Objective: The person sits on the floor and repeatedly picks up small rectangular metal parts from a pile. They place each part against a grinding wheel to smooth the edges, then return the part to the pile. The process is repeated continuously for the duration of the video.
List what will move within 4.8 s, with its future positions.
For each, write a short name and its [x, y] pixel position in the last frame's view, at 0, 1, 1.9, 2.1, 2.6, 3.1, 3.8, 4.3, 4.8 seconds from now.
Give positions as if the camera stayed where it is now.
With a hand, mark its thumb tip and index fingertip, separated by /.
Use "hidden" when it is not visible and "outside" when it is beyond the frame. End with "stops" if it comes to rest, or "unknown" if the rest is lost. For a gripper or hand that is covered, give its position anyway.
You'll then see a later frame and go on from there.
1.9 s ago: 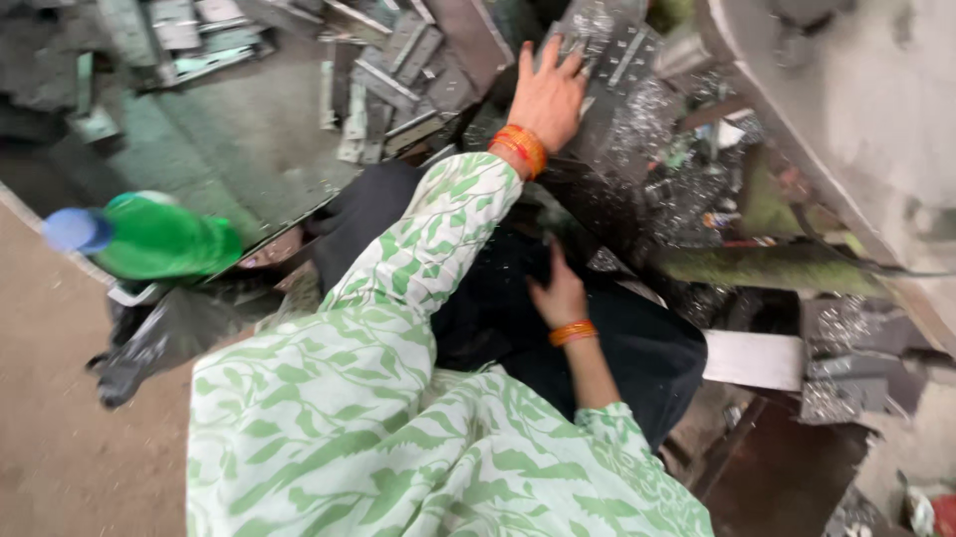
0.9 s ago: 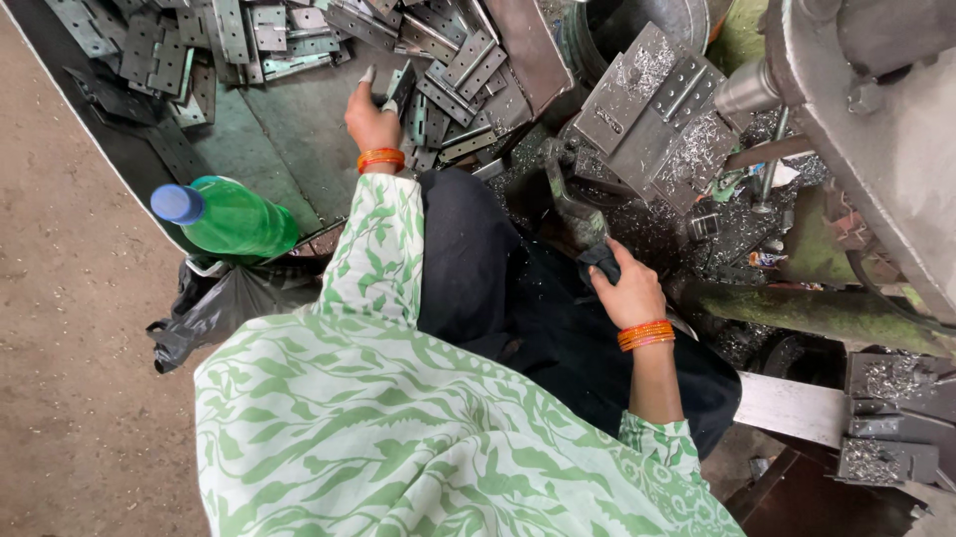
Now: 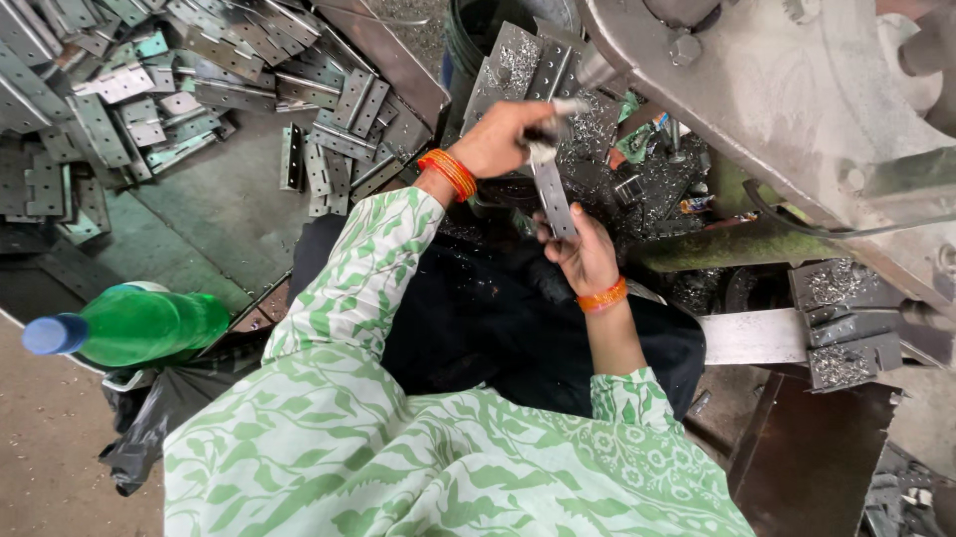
steel butt hinge: [551, 194] [540, 141] [538, 141] [542, 126] [551, 109] [555, 93] [558, 83] stops
metal lever with cloth-wrapped handle: [541, 246] [541, 246] [524, 235] [523, 235] [519, 257] [520, 250] [516, 259] [522, 248] [525, 240]
left hand: [550, 157]/[581, 105] [533, 190]/[522, 161] [517, 176]/[515, 167] [521, 163]/[520, 156] [527, 155]/[527, 140] [530, 137]/[530, 129] [533, 124]/[533, 115] [537, 130]/[532, 115] [539, 129]/[535, 113]
right hand: [577, 206]/[552, 207] [567, 214]/[579, 179] [516, 272]/[533, 223] [515, 273]/[530, 225] [503, 307]/[534, 261] [508, 295]/[534, 253] [503, 304]/[528, 260] [511, 293]/[531, 249] [518, 282]/[538, 239]

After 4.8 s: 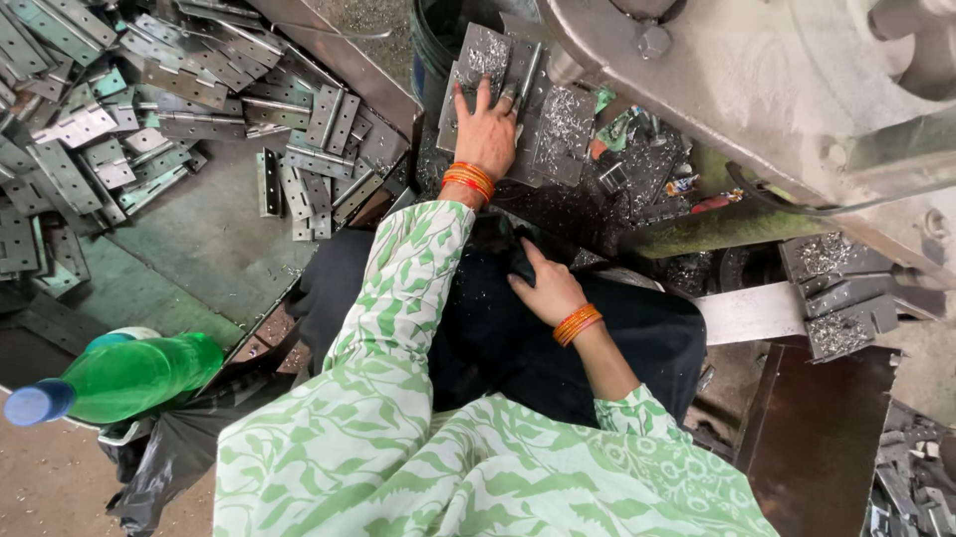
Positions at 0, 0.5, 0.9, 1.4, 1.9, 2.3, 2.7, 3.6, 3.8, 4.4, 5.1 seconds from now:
steel butt hinge: [526, 81] [529, 76] [517, 117] [517, 153] [571, 154] [518, 146] [516, 125] [519, 100] [521, 95] [520, 79] [521, 88]
metal lever with cloth-wrapped handle: [514, 239] [506, 256] [515, 243] [518, 236] [517, 231] [517, 231] [518, 231] [497, 260] [505, 251] stops
left hand: [516, 128]/[510, 113] [513, 126]/[509, 110] [504, 167]/[500, 153] [503, 187]/[505, 169] [539, 149]/[543, 129] [510, 176]/[510, 143] [503, 164]/[500, 149] [502, 147]/[502, 136] [503, 140]/[502, 127] [506, 136]/[503, 123] [502, 147]/[499, 133]
right hand: [512, 280]/[527, 236] [502, 309]/[520, 261] [512, 283]/[527, 237] [515, 278]/[529, 238] [579, 176]/[591, 152] [529, 206]/[528, 167] [522, 269]/[534, 223] [492, 306]/[503, 261] [502, 306]/[521, 249] [503, 293]/[524, 244] [508, 288]/[525, 243]

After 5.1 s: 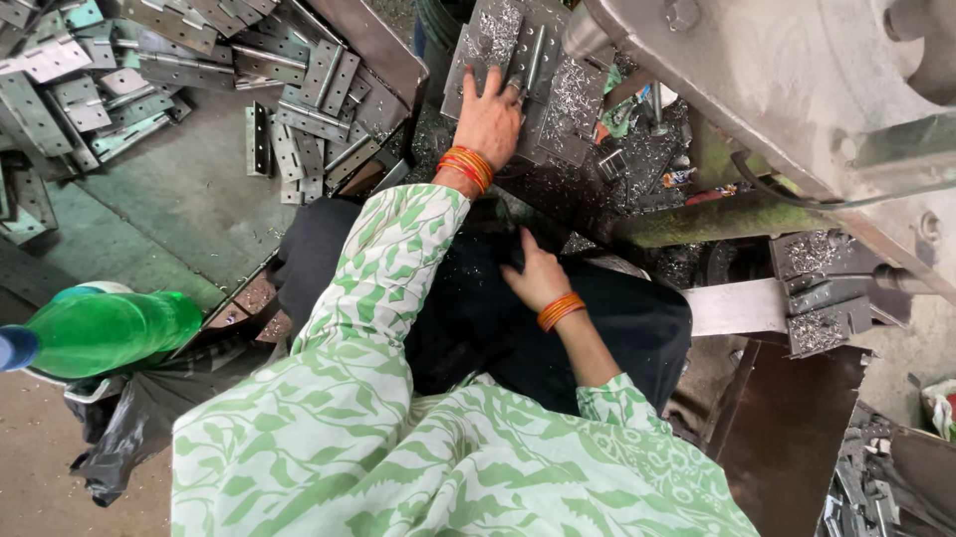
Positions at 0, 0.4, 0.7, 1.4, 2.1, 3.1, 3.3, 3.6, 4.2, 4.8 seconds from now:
steel butt hinge: [257, 139] [257, 139] [257, 139] [257, 139] [241, 139] [527, 165] [525, 131] [536, 117] [526, 114] [527, 106]
metal lever with cloth-wrapped handle: [511, 224] [501, 239] [513, 221] [494, 226] [487, 216] [523, 217] stops
left hand: [512, 120]/[510, 105] [515, 118]/[515, 100] [518, 115]/[514, 103] [416, 30]/[411, 27] [223, 163]/[200, 139] [519, 120]/[519, 82] [521, 80]/[510, 39] [528, 156]/[531, 124] [520, 162]/[522, 142] [525, 152]/[524, 134]
right hand: [506, 267]/[527, 223] [494, 280]/[517, 240] [509, 268]/[527, 223] [501, 273]/[517, 228] [501, 269]/[516, 221] [525, 199]/[539, 179] [534, 168]/[531, 168] [541, 169]/[527, 171] [505, 261]/[522, 216] [511, 259]/[524, 215]

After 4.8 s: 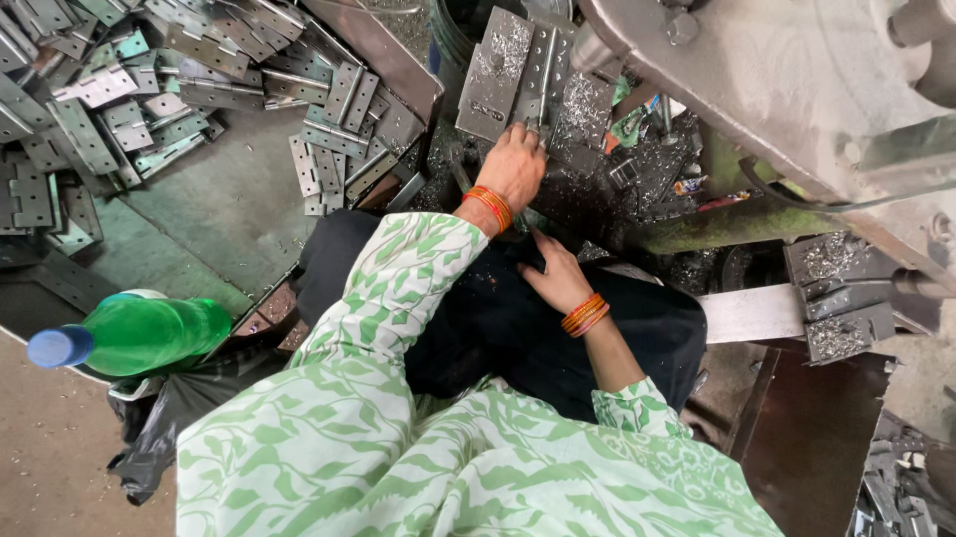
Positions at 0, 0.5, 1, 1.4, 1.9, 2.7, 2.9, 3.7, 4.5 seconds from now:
steel butt hinge: [535, 119] [533, 121] [559, 146] [592, 125] [598, 131] [547, 123] [542, 119] [542, 127] [537, 112]
left hand: [533, 163]/[531, 147] [511, 116]/[512, 85] [503, 121]/[506, 96] [496, 125]/[503, 94] [496, 122]/[510, 80] [498, 117]/[506, 83] [502, 125]/[508, 93] [519, 154]/[521, 149] [518, 142]/[517, 139]
right hand: [521, 268]/[533, 224] [522, 190]/[535, 146] [567, 178]/[579, 175] [586, 175]/[583, 177] [579, 173]/[569, 177] [523, 172]/[548, 152] [512, 181]/[532, 150] [520, 276]/[542, 222] [522, 260]/[545, 222]

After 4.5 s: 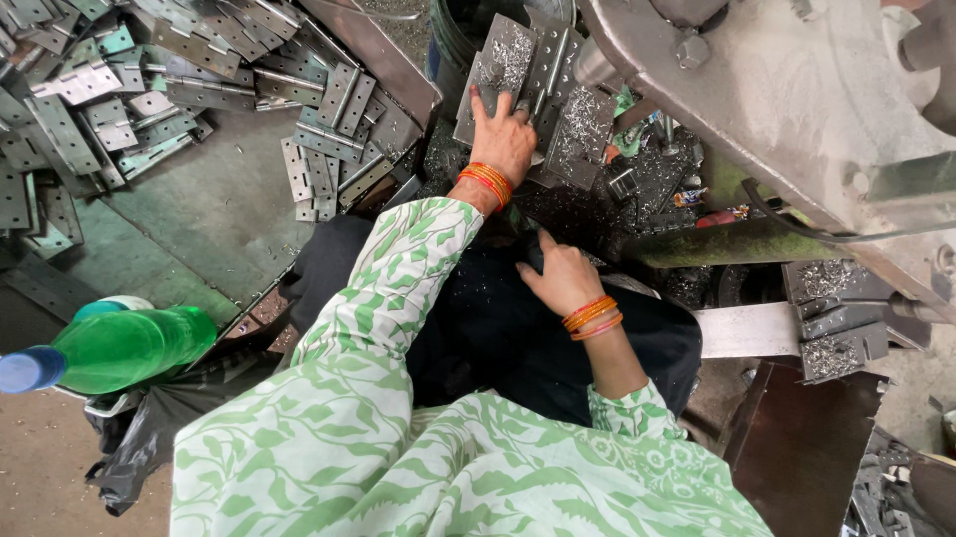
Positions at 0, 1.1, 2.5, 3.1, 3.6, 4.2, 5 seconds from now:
steel butt hinge: [539, 119] [535, 88] [539, 74] [537, 63] [542, 62] [531, 102] [507, 139]
metal lever with cloth-wrapped handle: [526, 227] [510, 243] [507, 253] [502, 251] [496, 257] [516, 233] [516, 227]
left hand: [519, 149]/[518, 146] [516, 132]/[516, 124] [518, 125]/[519, 116] [515, 124]/[526, 107] [518, 115]/[516, 106] [512, 147]/[508, 129] [487, 156]/[490, 139]
right hand: [521, 270]/[545, 231] [504, 291]/[526, 248] [499, 295]/[521, 248] [499, 294]/[518, 249] [489, 299]/[512, 257] [506, 274]/[527, 230] [499, 254]/[522, 218]

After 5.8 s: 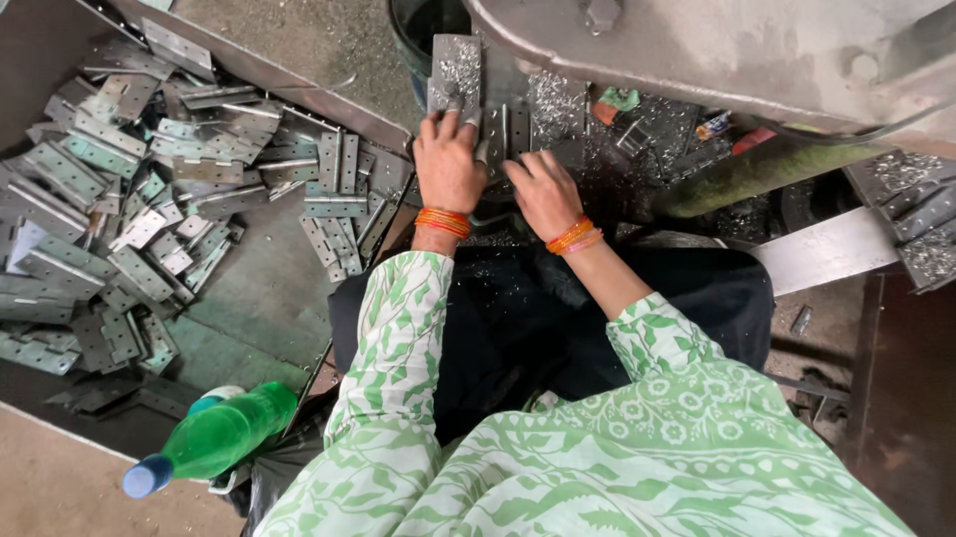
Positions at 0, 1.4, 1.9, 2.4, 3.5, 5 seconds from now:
steel butt hinge: [508, 134] [498, 98] [478, 89] [487, 78] [501, 56] [501, 56]
steel butt hinge: [320, 243] [320, 243] hidden hidden [298, 245] [521, 132]
metal lever with cloth-wrapped handle: [535, 246] [524, 253] [537, 236] [530, 224] [493, 243] [531, 224]
left hand: [477, 155]/[469, 125] [490, 137]/[485, 126] [479, 114]/[477, 99] [493, 133]/[484, 106] [345, 249]/[332, 242] [518, 179]/[519, 141]
right hand: [519, 185]/[507, 163] [526, 303]/[539, 248] [539, 292]/[551, 236] [532, 273]/[543, 225] [520, 274]/[520, 237] [534, 258]/[539, 223]

